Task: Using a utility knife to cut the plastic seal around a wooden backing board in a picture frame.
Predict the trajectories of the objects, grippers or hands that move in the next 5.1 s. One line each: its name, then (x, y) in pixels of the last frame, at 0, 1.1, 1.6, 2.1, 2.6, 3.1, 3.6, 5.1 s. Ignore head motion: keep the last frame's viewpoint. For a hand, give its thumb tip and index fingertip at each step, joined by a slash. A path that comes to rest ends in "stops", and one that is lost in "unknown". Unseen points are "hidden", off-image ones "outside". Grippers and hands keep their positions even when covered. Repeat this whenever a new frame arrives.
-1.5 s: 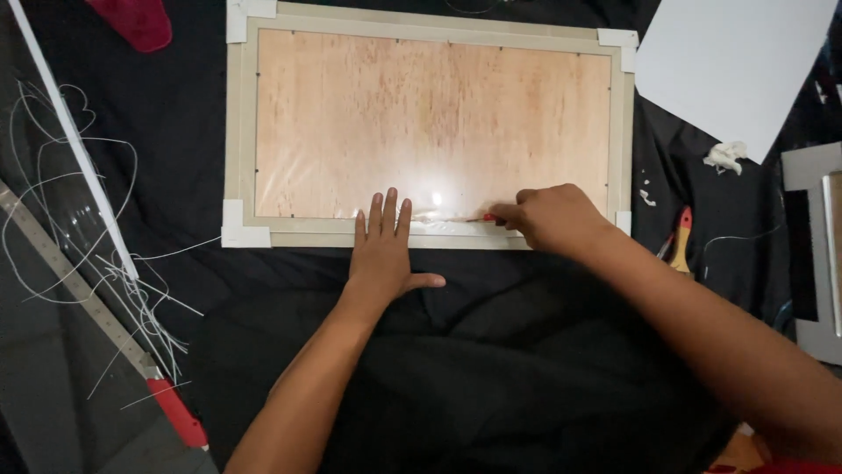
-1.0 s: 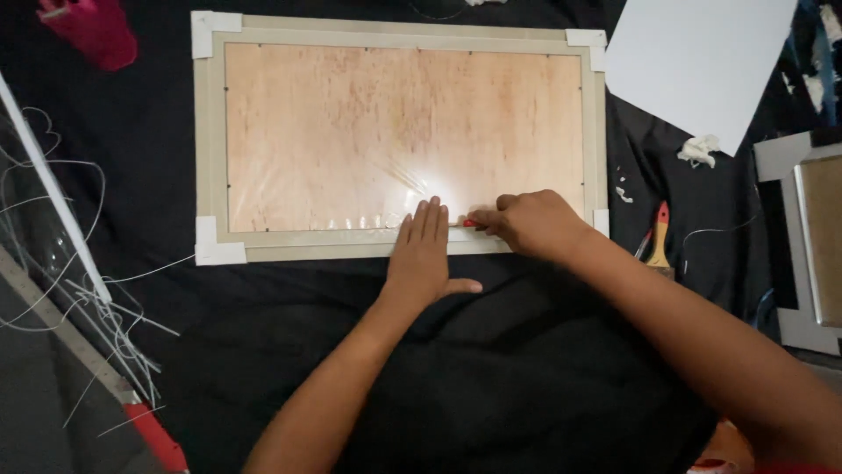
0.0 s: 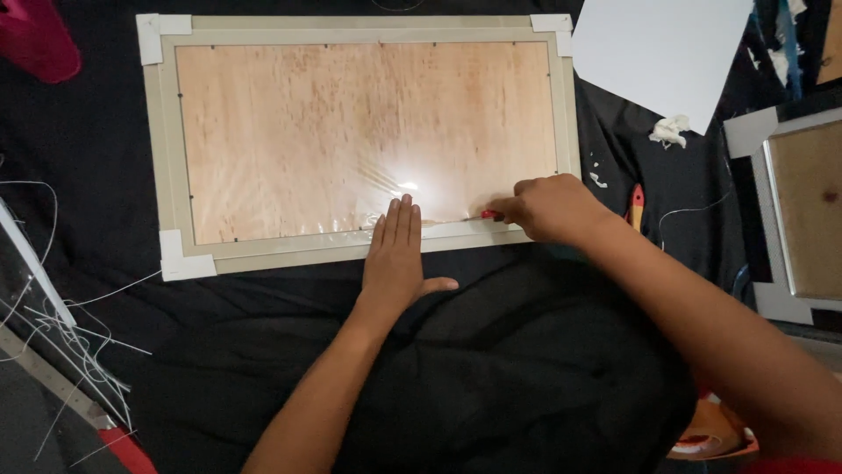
red utility knife: (492, 213) (568, 206) (574, 205) (568, 206) (575, 209) (579, 210) (577, 209) (563, 66)
left hand: (460, 290)/(417, 206) (464, 287)/(420, 204) (465, 286)/(419, 203) (548, 243)/(541, 195) (549, 246)/(544, 209) (549, 244)/(547, 206) (551, 242)/(545, 207) (553, 239)/(543, 200)
right hand: (507, 217)/(495, 208) (585, 212)/(571, 200) (588, 214)/(575, 198) (574, 220)/(569, 200) (579, 221)/(570, 203) (582, 220)/(573, 204) (586, 218)/(578, 203) (566, 77)/(572, 47)

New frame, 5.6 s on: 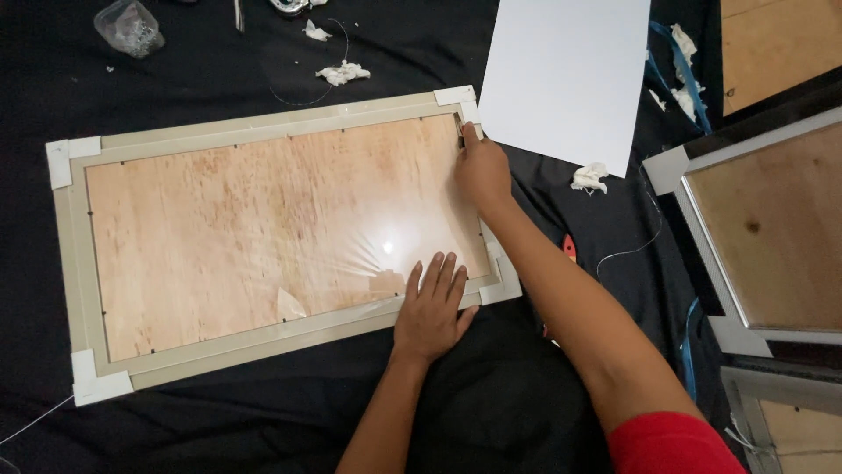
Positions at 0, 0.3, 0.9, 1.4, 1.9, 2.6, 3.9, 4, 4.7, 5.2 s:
red utility knife: (462, 138) (456, 128) (477, 151) (469, 165) (469, 166) (468, 169) (470, 189) (469, 190) (490, 228) (497, 253)
left hand: (481, 304)/(465, 267) (481, 304)/(465, 267) (479, 303)/(465, 266) (480, 301)/(464, 267) (478, 299)/(463, 265) (479, 300)/(464, 264) (467, 141)/(412, 89) stops
right hand: (464, 152)/(469, 125) (459, 151)/(465, 121) (478, 153)/(481, 146) (474, 180)/(475, 153) (473, 178)/(471, 151) (471, 174)/(470, 152) (475, 200)/(473, 175) (473, 200)/(473, 175) (492, 239)/(491, 215) (498, 266)/(497, 235)

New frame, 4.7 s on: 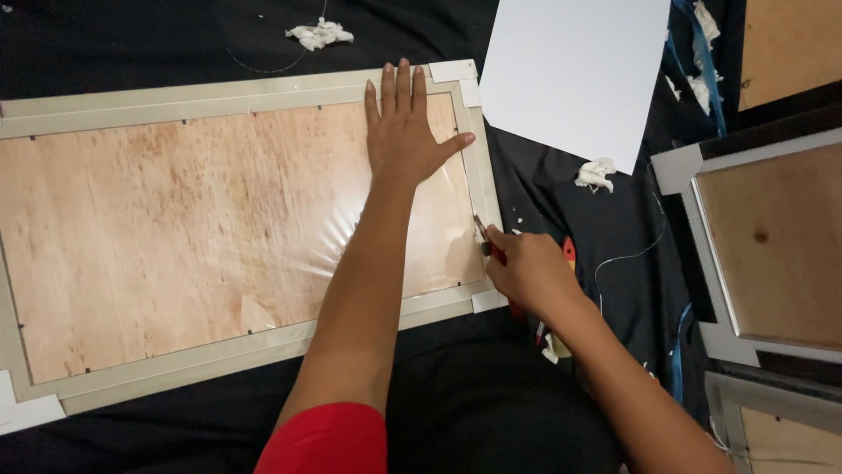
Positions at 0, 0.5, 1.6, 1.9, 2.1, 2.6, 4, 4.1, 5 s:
red utility knife: (492, 249) (496, 275) (492, 281) (486, 278) (489, 286) (503, 306) (513, 314) (512, 314) (505, 326)
left hand: (473, 136)/(415, 69) (472, 137)/(414, 71) (489, 234)/(461, 156) (489, 233)/(462, 157) (488, 232)/(460, 156) (488, 231)/(462, 155) (488, 276)/(471, 198) (489, 275)/(471, 198) (462, 271)/(441, 200)
right hand: (495, 263)/(493, 233) (497, 291)/(497, 254) (494, 298)/(492, 270) (494, 297)/(491, 269) (496, 305)/(495, 276) (502, 317)/(501, 291) (511, 330)/(506, 296) (513, 327)/(508, 292) (553, 320)/(553, 286)

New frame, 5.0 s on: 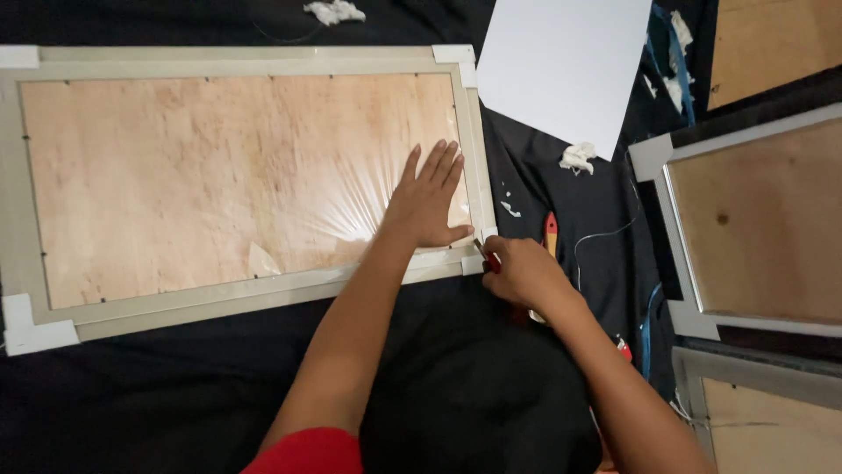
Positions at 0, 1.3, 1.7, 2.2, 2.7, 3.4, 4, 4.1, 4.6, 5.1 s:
red utility knife: (492, 263) (449, 171) (424, 176) (405, 199) (175, 146) (489, 185) (471, 183) (473, 182) (475, 179) (451, 200)
clear plastic film: (253, 182) (270, 189) (275, 182) (268, 183) (261, 194) (242, 193) (269, 176) stops
left hand: (454, 225)/(435, 158) (196, 215)/(82, 197) (160, 198)/(68, 164) (159, 201)/(75, 165) (162, 208)/(58, 160) (336, 248)/(286, 176) (384, 248)/(340, 180) (385, 248)/(339, 182) (384, 242)/(341, 181) (385, 241)/(343, 181)
right hand: (536, 254)/(536, 226) (432, 181)/(431, 179) (412, 190)/(408, 187) (383, 210)/(392, 198) (154, 165)/(189, 152) (474, 200)/(493, 198) (455, 209)/(464, 204) (454, 208)/(464, 204) (457, 202)/(467, 198) (441, 214)/(446, 213)

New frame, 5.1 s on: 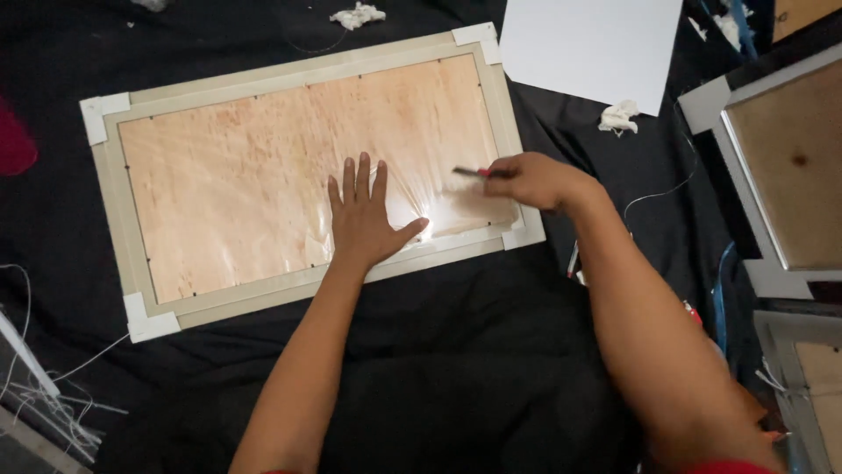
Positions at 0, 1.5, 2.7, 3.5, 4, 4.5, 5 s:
red utility knife: (492, 174) (450, 224) (451, 221) (543, 147) (527, 148) (527, 158) (536, 243)
left hand: (427, 222)/(381, 166) (426, 218)/(379, 159) (424, 217)/(378, 158) (451, 216)/(386, 159) (499, 208)/(435, 142) stops
right hand: (482, 189)/(487, 188) (468, 227)/(450, 220) (480, 228)/(461, 220) (527, 173)/(539, 161) (513, 180)/(527, 170) (512, 179)/(533, 168) (526, 253)/(536, 249)

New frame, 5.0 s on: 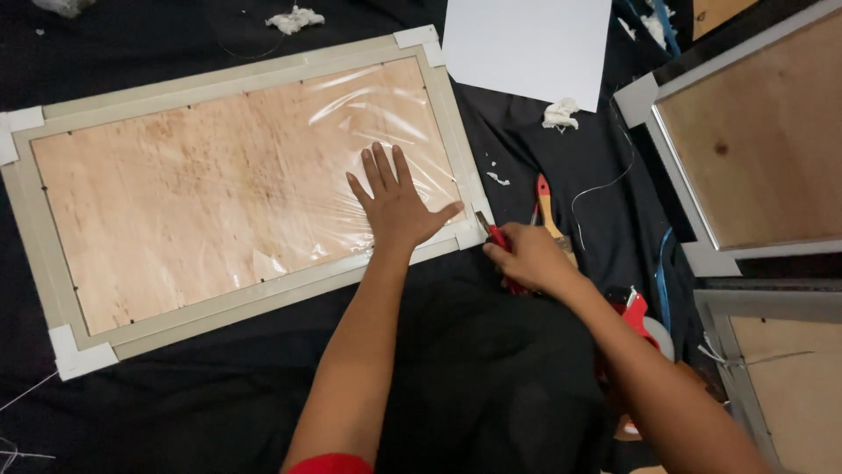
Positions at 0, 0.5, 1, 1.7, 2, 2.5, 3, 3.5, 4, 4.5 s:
red utility knife: (499, 240) (485, 233) (477, 229) (502, 191) (521, 125) (497, 123) (467, 144) (467, 134) (479, 125) (475, 123)
left hand: (458, 204)/(396, 150) (455, 201)/(394, 151) (455, 200)/(393, 149) (460, 204)/(394, 145) (458, 206)/(387, 146) (449, 195)/(402, 148) (442, 176)/(384, 122) (443, 198)/(430, 204) (436, 165)/(398, 127) (418, 146)/(394, 139)
right hand: (490, 250)/(500, 245) (476, 242)/(487, 235) (472, 243)/(486, 237) (487, 192)/(508, 194) (527, 83)/(515, 87) (480, 142)/(491, 133) (458, 177)/(469, 171) (462, 166)/(467, 164) (455, 149)/(476, 151) (453, 150)/(472, 147)

